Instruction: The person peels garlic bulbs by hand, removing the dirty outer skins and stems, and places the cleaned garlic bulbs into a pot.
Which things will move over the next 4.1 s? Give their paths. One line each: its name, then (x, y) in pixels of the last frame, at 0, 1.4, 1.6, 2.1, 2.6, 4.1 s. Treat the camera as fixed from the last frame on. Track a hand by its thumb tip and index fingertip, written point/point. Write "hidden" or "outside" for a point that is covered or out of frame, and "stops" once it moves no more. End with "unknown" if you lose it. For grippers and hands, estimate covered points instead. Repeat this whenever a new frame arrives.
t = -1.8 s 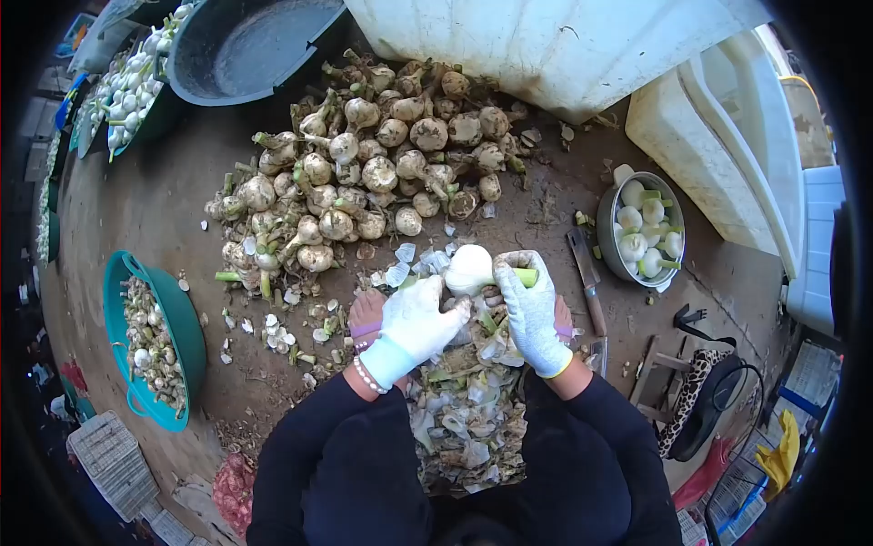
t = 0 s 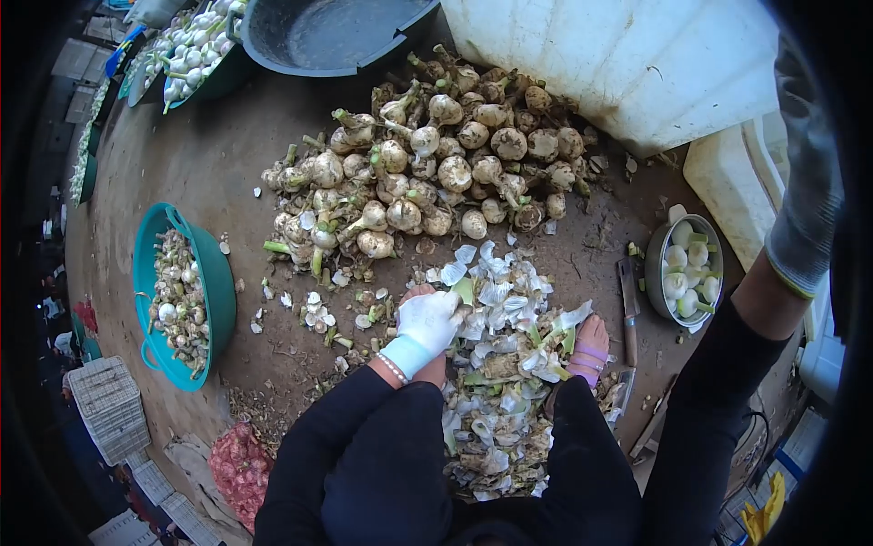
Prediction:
garlic bulb with thick stem: (375, 244) (483, 273) (487, 276) (476, 268) (509, 287) (547, 274)
left hand: (466, 315)/(452, 309) (485, 276)/(481, 247) (491, 279)/(482, 249) (483, 277)/(470, 249) (509, 315)/(510, 261) (498, 359)/(500, 345)
right hand: (779, 67)/(743, 22) (536, 288)/(526, 275) (534, 289)/(526, 279) (544, 283)/(532, 273) (539, 285)/(527, 279) (586, 275)/(580, 258)

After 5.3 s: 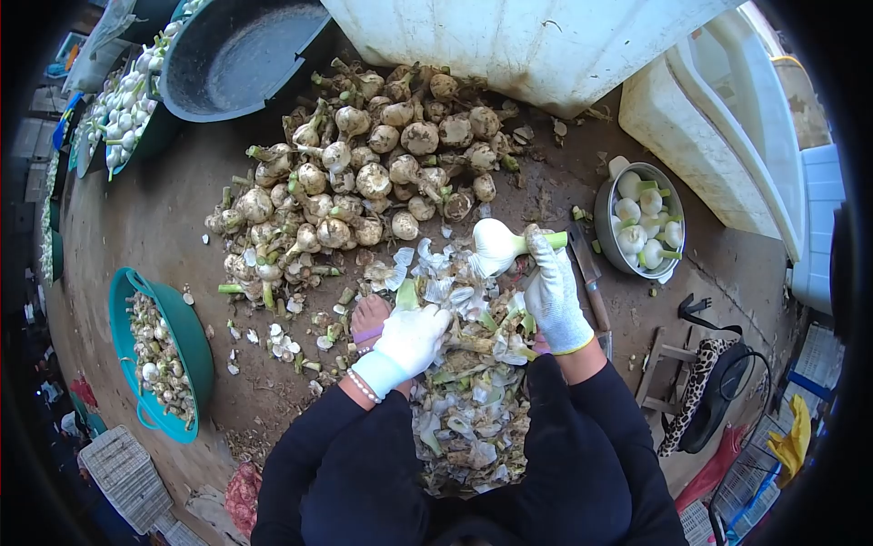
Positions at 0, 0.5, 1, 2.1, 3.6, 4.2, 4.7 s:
garlic bulb with slender stem: (306, 238) (306, 238) (306, 238) (413, 264) (424, 276) (428, 281) (457, 297)
left hand: (438, 336)/(440, 316) (440, 340)/(447, 324) (388, 295)/(374, 269) (424, 286)/(390, 244) (436, 292)/(410, 256) (405, 288)/(412, 255) (437, 297)/(434, 261)

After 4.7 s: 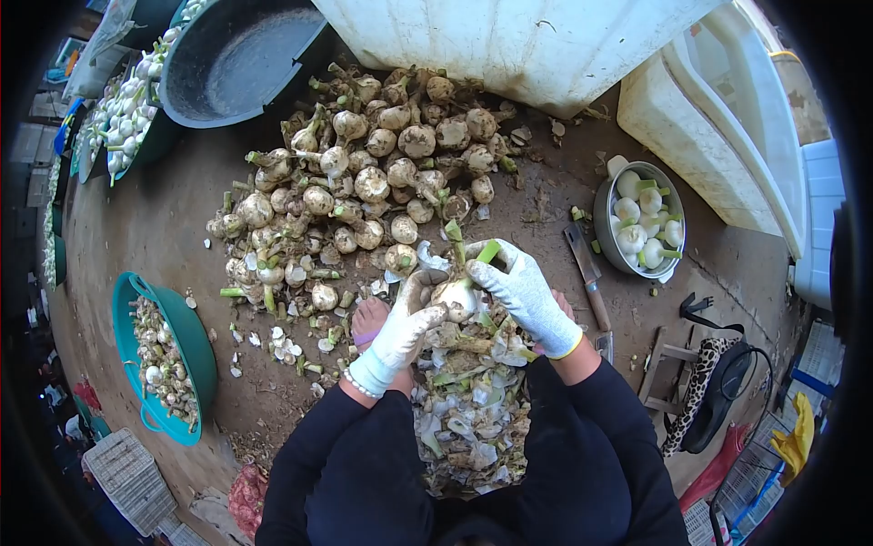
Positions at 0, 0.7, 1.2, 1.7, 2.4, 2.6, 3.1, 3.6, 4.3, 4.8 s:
garlic bulb with slender stem: (456, 299) (499, 256) (465, 288) (496, 256) hidden hidden hidden hidden hidden hidden
large garlic bulb with stem: (400, 258) (400, 258) (400, 258) (400, 258) (395, 258) (404, 268) (418, 266) (428, 274) (434, 280) (436, 284)
left hand: (434, 300)/(432, 264) (455, 345)/(459, 311) (452, 310)/(452, 293) (456, 347)/(445, 336) (403, 279)/(395, 244) (414, 284)/(395, 249) (439, 291)/(409, 246) (440, 296)/(408, 255) (447, 303)/(416, 259) (416, 289)/(423, 254)
right hand: (467, 272)/(465, 258) (536, 232)/(527, 230) (475, 273)/(481, 262) (540, 224)/(531, 242) (462, 212)/(447, 202) (447, 276)/(451, 253) (468, 267)/(462, 264) (468, 272)/(460, 267) (460, 271)/(456, 267) (474, 265)/(465, 232)

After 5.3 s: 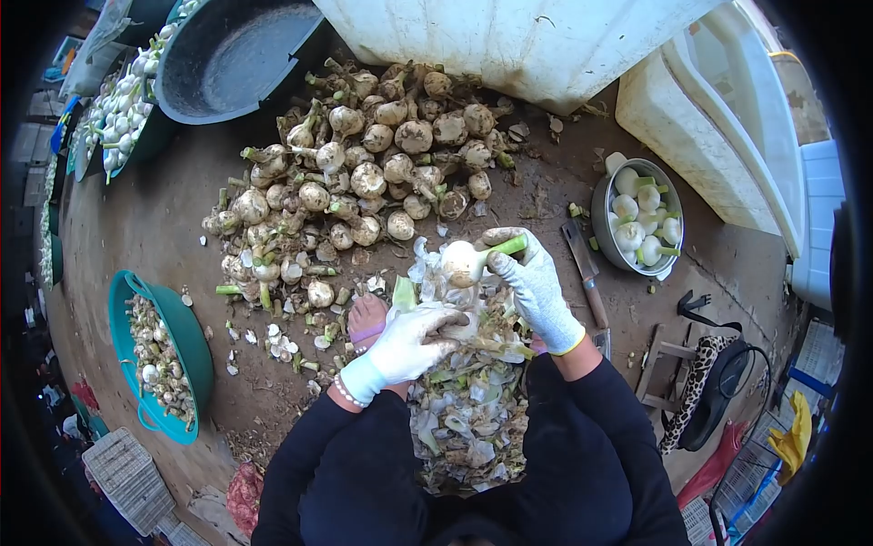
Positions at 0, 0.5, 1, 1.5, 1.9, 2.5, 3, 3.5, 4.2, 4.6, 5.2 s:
large garlic bulb with stem: (462, 263) (448, 280) (485, 237) (411, 271) (427, 269) hidden hidden hidden hidden hidden hidden
round garlic bulb with stem: (321, 292) (321, 292) (321, 292) (321, 292) (321, 292) (358, 281) (393, 270) (415, 279) (420, 278) (406, 281) (408, 310)
left hand: (447, 340)/(455, 315) (434, 310)/(437, 298) (432, 323)/(424, 312) (408, 294)/(403, 290) (404, 299)/(399, 299) (324, 309)/(323, 279) (391, 279)/(381, 247) (421, 298)/(396, 255) (427, 293)/(407, 263) (387, 279)/(418, 264) (420, 289)/(423, 259)
right hand: (490, 253)/(489, 238) (469, 277)/(472, 259) (529, 204)/(515, 213) (419, 267)/(449, 264) (446, 240)/(470, 258) (460, 88)/(431, 70) (423, 283)/(418, 277) (448, 281)/(445, 271) (454, 271)/(446, 255) (457, 268)/(454, 257) (440, 320)/(443, 268)

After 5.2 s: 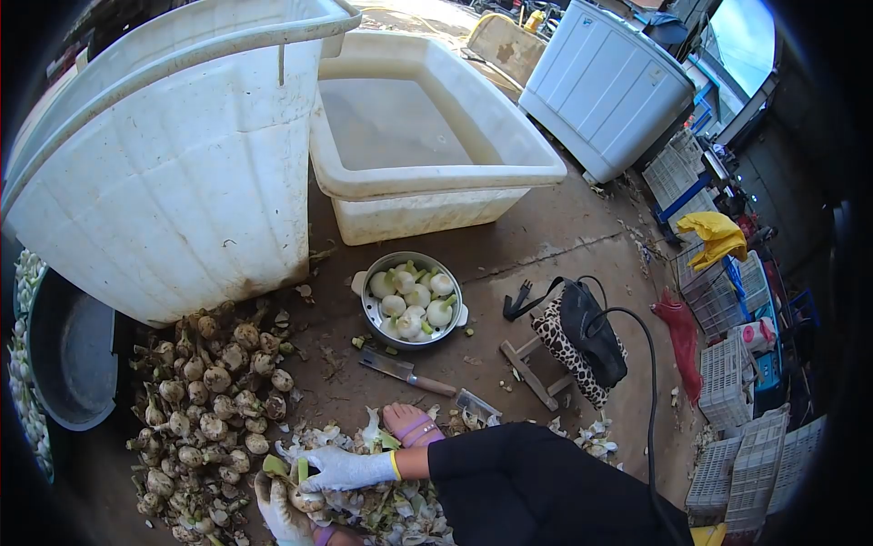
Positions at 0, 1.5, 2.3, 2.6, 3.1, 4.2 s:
round garlic bulb with stem: (306, 494) (304, 423) hidden hidden hidden hidden
small garlic bulb with green stem: (274, 406) (274, 406) (274, 406) (274, 406) (274, 406) (289, 421)
left hand: (275, 482)/(269, 462) (345, 513)/(338, 502) (306, 491)/(301, 486) (293, 508)/(280, 497) (372, 541)/(346, 530) outside
right hand: (304, 491)/(285, 458) (310, 401)/(310, 400) (219, 313)/(196, 299) (271, 416)/(255, 403) (338, 505)/(324, 493) (294, 437)/(285, 412)

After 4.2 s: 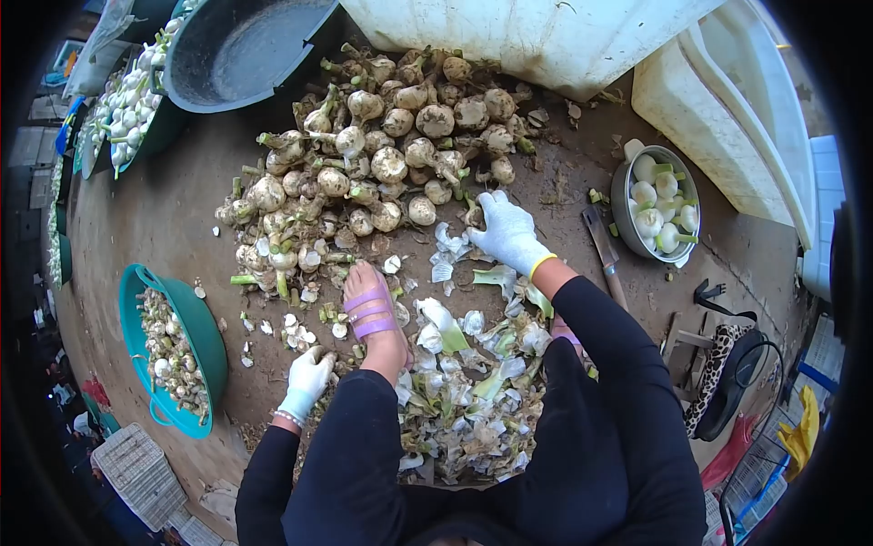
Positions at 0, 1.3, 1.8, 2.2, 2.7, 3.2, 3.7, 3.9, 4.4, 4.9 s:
small garlic bulb with green stem: (477, 213) (443, 248) (435, 253) (444, 254) (443, 255) (440, 252) (442, 254) (443, 250) (444, 256) (481, 230)
left hand: (305, 349)/(302, 341) (457, 270)/(433, 227) (451, 275)/(427, 233) (449, 275)/(431, 229) (446, 277)/(440, 231) (448, 278)/(423, 227) (441, 276)/(429, 229) (447, 270)/(427, 228) (420, 260)/(433, 229) (462, 320)/(466, 299)
right hand: (474, 232)/(484, 203) (482, 255)/(470, 244) (476, 254)/(464, 246) (469, 243)/(462, 233) (462, 247)/(456, 240) (460, 244)/(457, 238) (461, 245)/(454, 241) (467, 245)/(459, 239) (474, 237)/(466, 219) (505, 215)/(501, 211)

